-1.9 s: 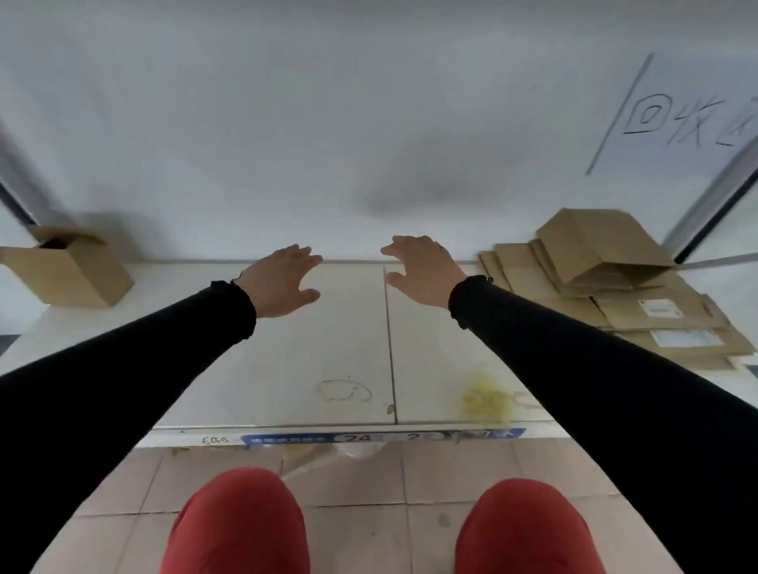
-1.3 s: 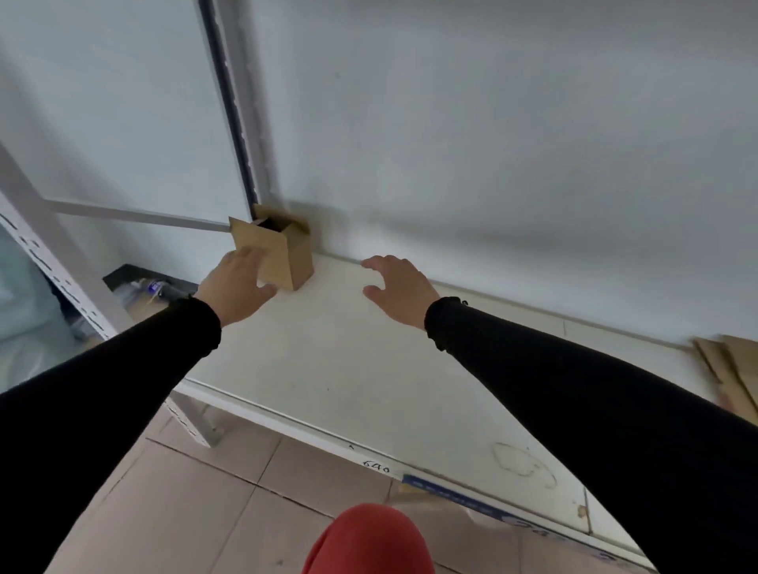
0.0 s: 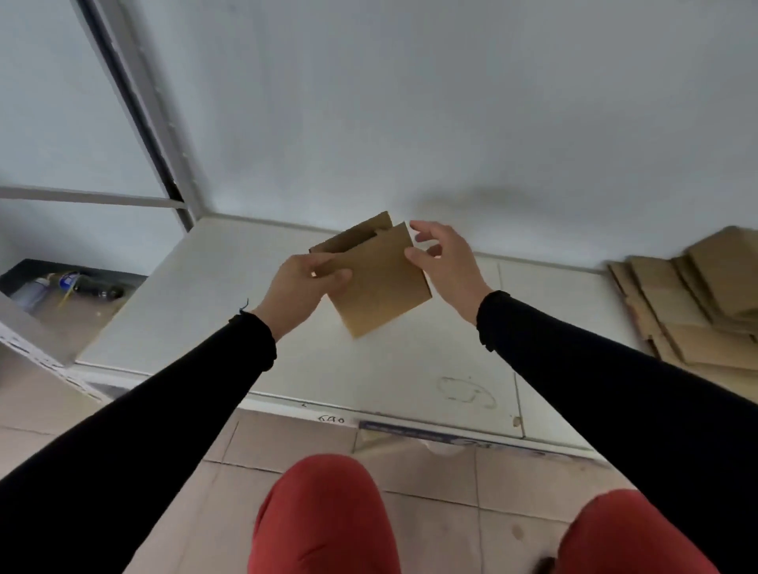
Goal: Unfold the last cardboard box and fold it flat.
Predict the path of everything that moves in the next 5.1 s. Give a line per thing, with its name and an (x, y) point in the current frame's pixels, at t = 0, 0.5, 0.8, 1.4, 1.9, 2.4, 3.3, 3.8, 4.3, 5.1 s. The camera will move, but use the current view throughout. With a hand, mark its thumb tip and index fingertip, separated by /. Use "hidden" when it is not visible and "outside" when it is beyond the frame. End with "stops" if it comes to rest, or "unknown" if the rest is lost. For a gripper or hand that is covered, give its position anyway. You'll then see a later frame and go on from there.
small brown cardboard box: (374, 278) (508, 337) (498, 372) (488, 380) (487, 377) (488, 383) (492, 380) (505, 384) (530, 379) (503, 383)
left hand: (349, 273)/(352, 267) (473, 367)/(481, 351) (506, 330)/(496, 297) (526, 363)/(511, 330) (517, 361)/(503, 320) (517, 358)/(503, 314) (546, 375)/(503, 306) (561, 389)/(548, 301) (554, 398)/(538, 326) (488, 409)/(466, 351)
right hand: (408, 249)/(408, 229) (558, 349)/(561, 310) (527, 410)/(540, 343) (538, 370)/(526, 349) (535, 371)/(543, 330) (545, 342)/(556, 347) (549, 337)/(556, 351) (572, 339)/(574, 340) (576, 334)/(566, 331) (595, 334)/(598, 328)

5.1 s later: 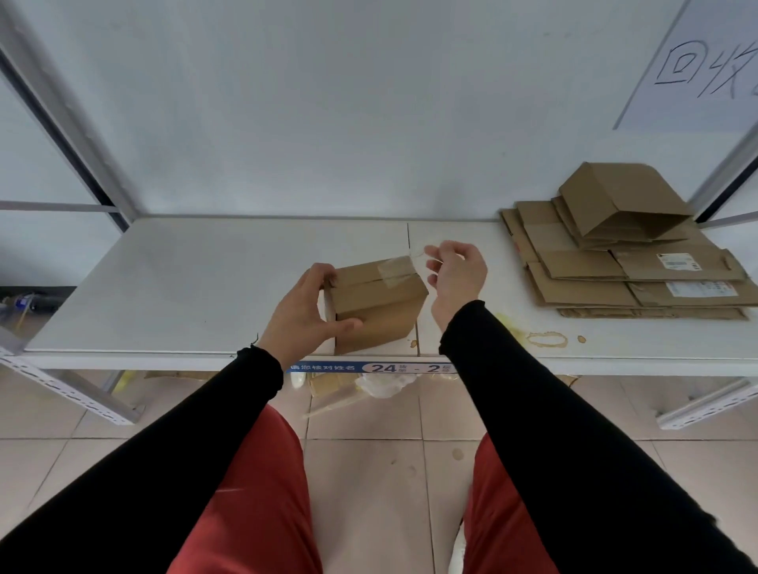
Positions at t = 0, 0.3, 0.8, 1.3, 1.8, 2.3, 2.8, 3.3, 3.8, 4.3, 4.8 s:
strip of clear packing tape: (403, 266) (384, 276) (394, 270) (409, 267) (429, 283) (425, 295) (530, 293) (498, 327) (498, 331) (497, 328) hidden
left hand: (360, 322)/(338, 279) (354, 322)/(345, 277) (375, 317)/(372, 266) (377, 315)/(372, 265) (383, 314)/(373, 267) (384, 313)/(372, 267) (387, 306)/(371, 263) (386, 305)/(370, 263) (387, 306)/(370, 265) (386, 295)/(371, 263) (369, 281)/(352, 248)
right hand: (440, 253)/(442, 248) (387, 280)/(378, 281) (404, 258)/(393, 265) (402, 270)/(408, 261) (434, 288)/(436, 277) (427, 289)/(420, 289) (530, 294)/(530, 282) (507, 336)/(504, 349) (517, 335)/(501, 336) (517, 327)/(498, 329) (483, 280)/(481, 278)

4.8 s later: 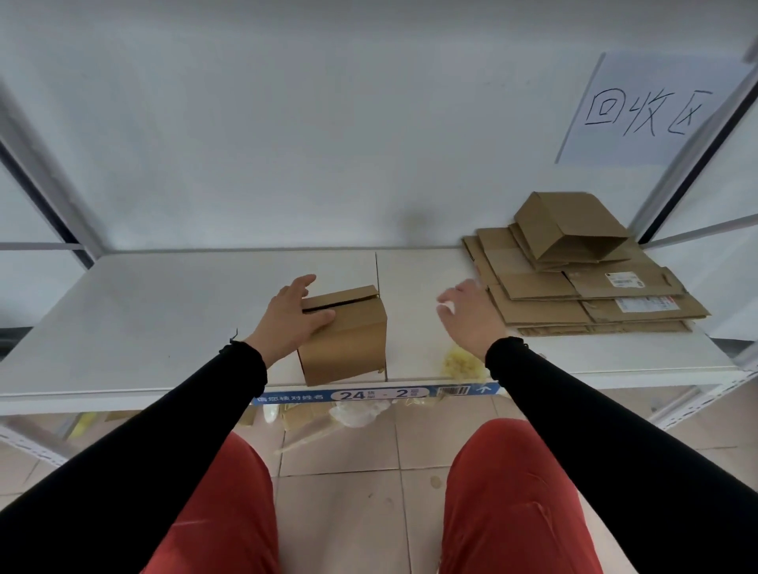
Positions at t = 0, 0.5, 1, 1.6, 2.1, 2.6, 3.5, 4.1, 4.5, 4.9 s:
small brown cardboard box: (343, 335) (331, 330) (334, 333) (341, 300) (354, 323) (345, 324) (345, 335) (351, 323) stops
left hand: (332, 309)/(316, 277) (307, 272)/(293, 306) (327, 319)/(305, 278) (304, 298)/(326, 279) (327, 369)/(361, 336) (327, 293)/(308, 272) (359, 296)/(357, 287) (356, 338)/(352, 312) (357, 340)/(351, 314) (326, 333)/(314, 297)
right hand: (442, 304)/(442, 301) (375, 300)/(370, 306) (371, 302)/(348, 294) (394, 283)/(380, 302) (406, 334)/(408, 344) (376, 333)/(382, 302) (378, 343)/(381, 305) (374, 335)/(391, 311) (364, 339)/(373, 314) (363, 338)/(379, 308)

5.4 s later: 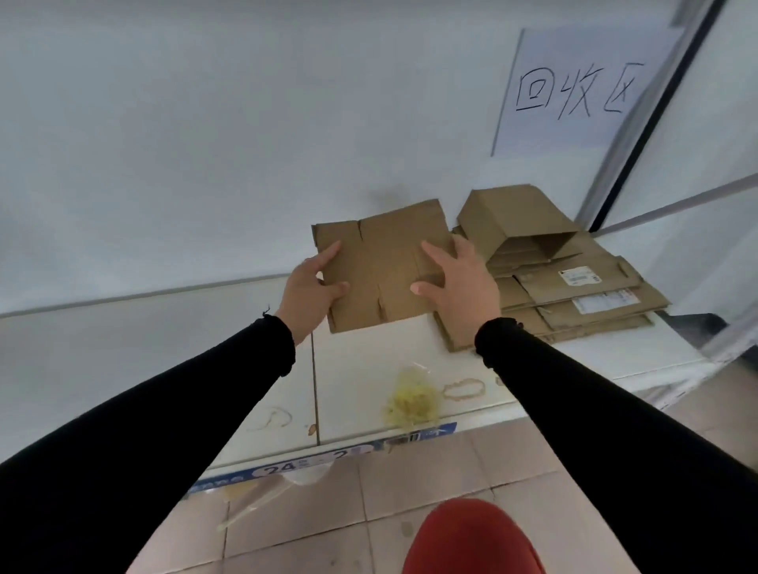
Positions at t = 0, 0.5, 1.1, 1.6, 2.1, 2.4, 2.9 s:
small brown cardboard box: (383, 265) (520, 198) (516, 247) (516, 248) (516, 243) (520, 237) (527, 214)
left hand: (347, 286)/(340, 243) (487, 219)/(477, 190) (495, 257)/(486, 239) (500, 262)/(487, 243) (503, 260)/(493, 243) (503, 255)/(497, 232) (462, 248)/(454, 232)
right hand: (415, 282)/(427, 240) (553, 207)/(559, 186) (549, 253)/(550, 249) (539, 259)/(553, 244) (540, 254)/(547, 256) (543, 245)/(547, 254) (544, 244)/(555, 220)

